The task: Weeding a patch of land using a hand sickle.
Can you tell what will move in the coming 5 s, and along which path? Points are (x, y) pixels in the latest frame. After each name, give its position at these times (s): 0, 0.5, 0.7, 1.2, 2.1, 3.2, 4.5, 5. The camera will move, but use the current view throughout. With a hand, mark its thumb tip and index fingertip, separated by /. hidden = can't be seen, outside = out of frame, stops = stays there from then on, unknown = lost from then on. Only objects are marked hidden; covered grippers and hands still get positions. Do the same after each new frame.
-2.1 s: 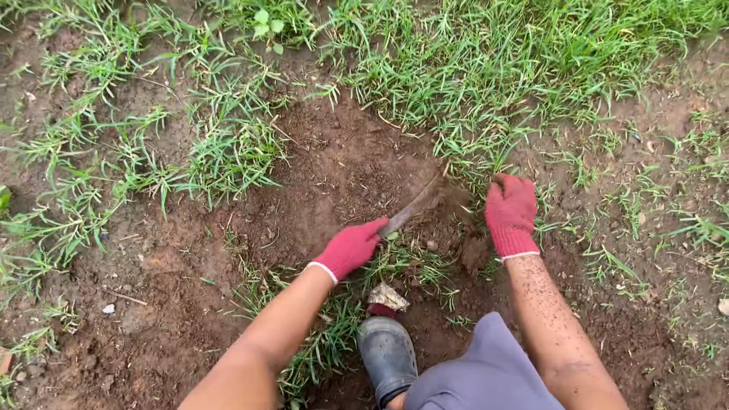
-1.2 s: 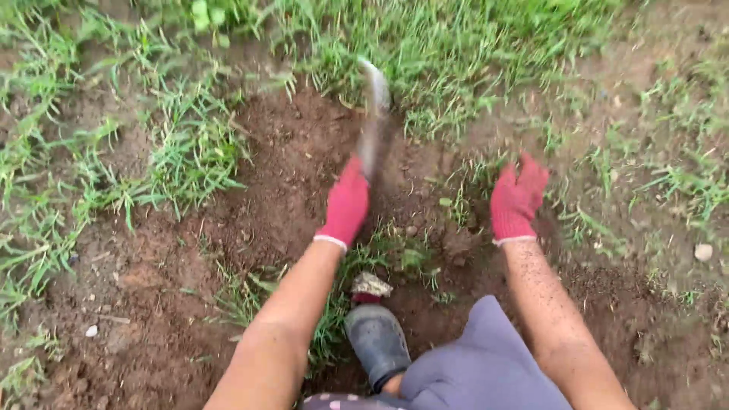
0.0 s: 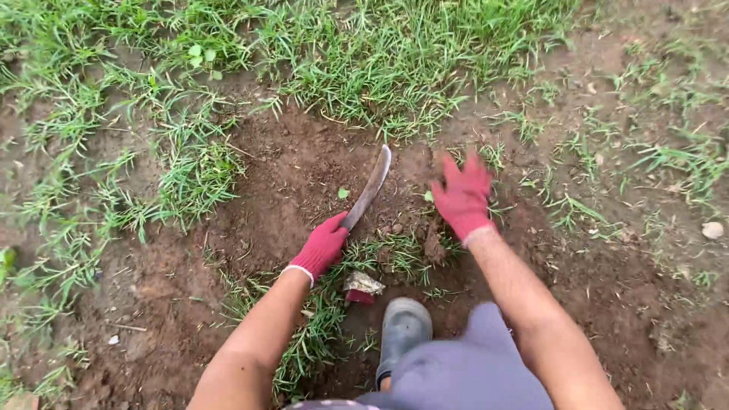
curved metal hand sickle: (367, 196) (332, 181) (319, 130) (404, 248) (360, 145) (387, 209) (394, 235) (385, 193)
left hand: (347, 239)/(350, 220) (301, 217)/(306, 196) (322, 197)/(318, 175) (366, 251)/(387, 239) (352, 211)/(359, 195) (350, 218)/(362, 203) (357, 251)/(368, 240) (353, 230)/(363, 223)
right hand: (430, 184)/(444, 157) (391, 227)/(397, 223) (428, 251)/(432, 245) (444, 246)/(471, 224) (452, 256)/(482, 234) (469, 250)/(508, 233) (477, 256)/(512, 239) (475, 263)/(509, 248)

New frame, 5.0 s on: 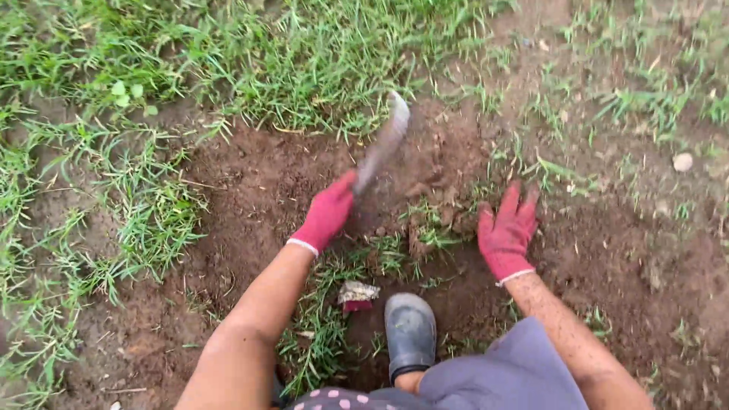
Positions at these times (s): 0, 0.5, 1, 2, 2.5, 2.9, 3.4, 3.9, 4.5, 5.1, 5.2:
curved metal hand sickle: (377, 155) (409, 135) (428, 181) (474, 228) (467, 169) (510, 201) (520, 186) (414, 131) (213, 274) (140, 341) (99, 370)
left hand: (353, 201)/(362, 191) (387, 188)/(388, 166) (393, 197)/(406, 180) (437, 224)/(454, 219) (447, 204)/(461, 184) (466, 207)/(488, 198) (464, 199)/(486, 188) (394, 181)/(396, 165) (217, 325)/(208, 301) (166, 377)/(153, 361) (145, 388)/(132, 376)
right hand: (482, 206)/(514, 184) (477, 209)/(509, 189) (484, 208)/(517, 193) (531, 213)/(569, 205) (537, 219)/(573, 213) (549, 218)/(583, 214) (597, 201)/(640, 205) (441, 175)/(468, 141) (371, 238)/(371, 196) (269, 279)/(257, 246) (249, 296)/(240, 265)

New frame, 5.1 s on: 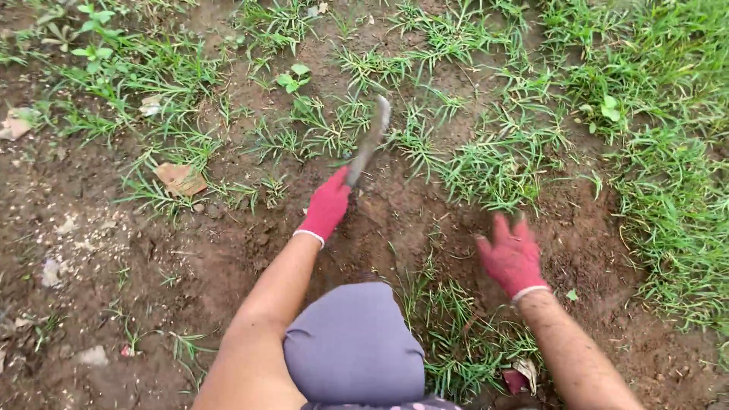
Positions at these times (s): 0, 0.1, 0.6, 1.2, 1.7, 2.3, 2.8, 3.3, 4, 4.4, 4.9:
curved metal hand sickle: (367, 149) (328, 127) (387, 162) (368, 119) (391, 161) (387, 133) (346, 86) (405, 173) (407, 187) (356, 200) (372, 79)
left hand: (344, 187)/(345, 167) (328, 173)/(324, 155) (359, 185)/(361, 168) (343, 161)/(348, 139) (355, 166)/(361, 150) (351, 164)/(363, 142) (353, 136)/(355, 129) (379, 192)/(392, 176) (376, 205)/(394, 191) (318, 221)/(324, 211) (331, 107)/(341, 89)
right hand: (478, 238)/(497, 213) (452, 227)/(471, 204) (440, 188)/(466, 170) (443, 195)/(472, 181) (452, 189)/(482, 179) (470, 185)/(503, 177) (478, 186)/(507, 179) (481, 180)/(512, 174) (482, 176)/(513, 169) (421, 148)/(428, 124) (481, 218)/(488, 211)

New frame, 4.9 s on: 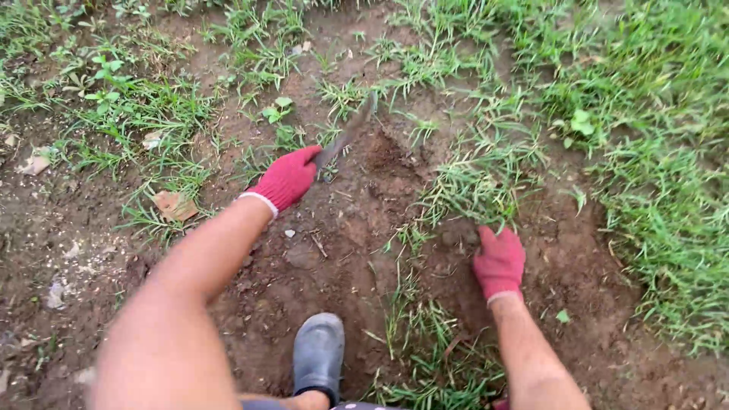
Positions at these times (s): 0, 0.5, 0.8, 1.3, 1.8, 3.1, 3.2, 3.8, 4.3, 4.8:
curved metal hand sickle: (343, 138) (372, 148) (415, 167) (393, 158) (422, 179) (363, 133) (419, 166) (409, 143) (440, 160) (439, 154)
left hand: (310, 167)/(319, 151) (377, 191)/(382, 185) (388, 197)/(391, 179) (389, 199)/(382, 182) (402, 212)/(403, 193) (375, 180)/(367, 165) (404, 195)/(404, 177) (402, 183)/(398, 167) (415, 196)/(420, 177) (418, 185)/(424, 178)
right hand: (480, 243)/(484, 234) (490, 262)/(519, 240) (489, 262)/(517, 241) (487, 258)/(515, 237) (485, 256)/(511, 235) (478, 262)/(508, 243) (478, 262)/(507, 243) (477, 265)/(504, 247) stops

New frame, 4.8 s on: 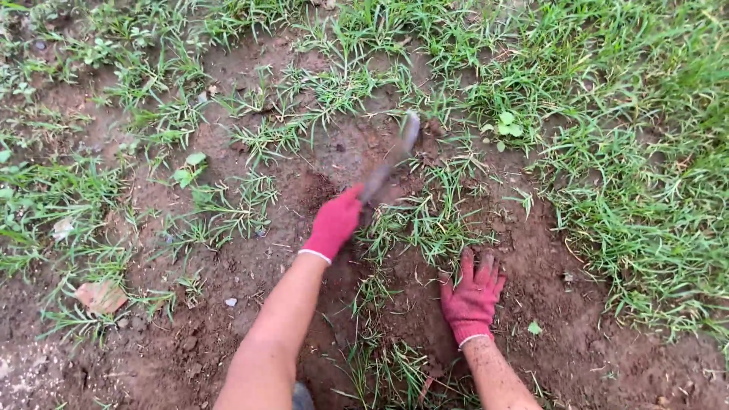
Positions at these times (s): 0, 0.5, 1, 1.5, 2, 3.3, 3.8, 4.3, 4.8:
curved metal hand sickle: (385, 169) (356, 138) (421, 196) (400, 185) (371, 137) (479, 221) (372, 156) (412, 216) (358, 185)
left hand: (368, 204)/(376, 194) (358, 200)/(355, 184) (393, 233)/(397, 224) (381, 214)/(381, 196) (380, 186)/(377, 169) (428, 227)/(440, 218) (376, 218)/(376, 200) (384, 249)/(387, 232) (345, 238)/(344, 222)
right hand: (442, 277)/(469, 252) (442, 273)/(467, 252) (442, 272)/(467, 248) (439, 269)/(464, 246) (437, 271)/(462, 247) (441, 271)/(466, 248) (446, 268)/(473, 245) (453, 265)/(480, 242) (456, 263)/(484, 241)

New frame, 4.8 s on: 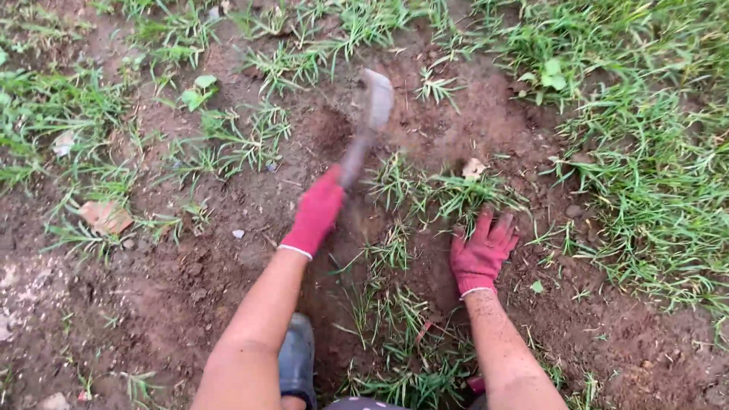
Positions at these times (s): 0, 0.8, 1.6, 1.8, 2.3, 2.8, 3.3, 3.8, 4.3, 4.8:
curved metal hand sickle: (362, 139) (372, 196) (286, 133) (376, 206) (328, 154) (386, 225) (383, 188) (380, 177) (331, 183) (346, 201)
left hand: (344, 195)/(344, 178) (334, 227)/(337, 221) (300, 180)/(310, 192) (352, 218)/(346, 227) (323, 208)/(324, 212) (349, 229)/(343, 235) (353, 210)/(345, 217) (351, 214)/(346, 220) (282, 192)/(267, 200) (314, 212)/(304, 225)
right hand: (455, 229)/(488, 209) (465, 231)/(496, 211) (417, 184)/(422, 180) (424, 184)/(423, 181) (439, 196)/(437, 194) (444, 260)/(438, 255) (427, 272)/(429, 268) (424, 272)/(433, 272) (404, 270)/(399, 233) (432, 274)/(430, 265)

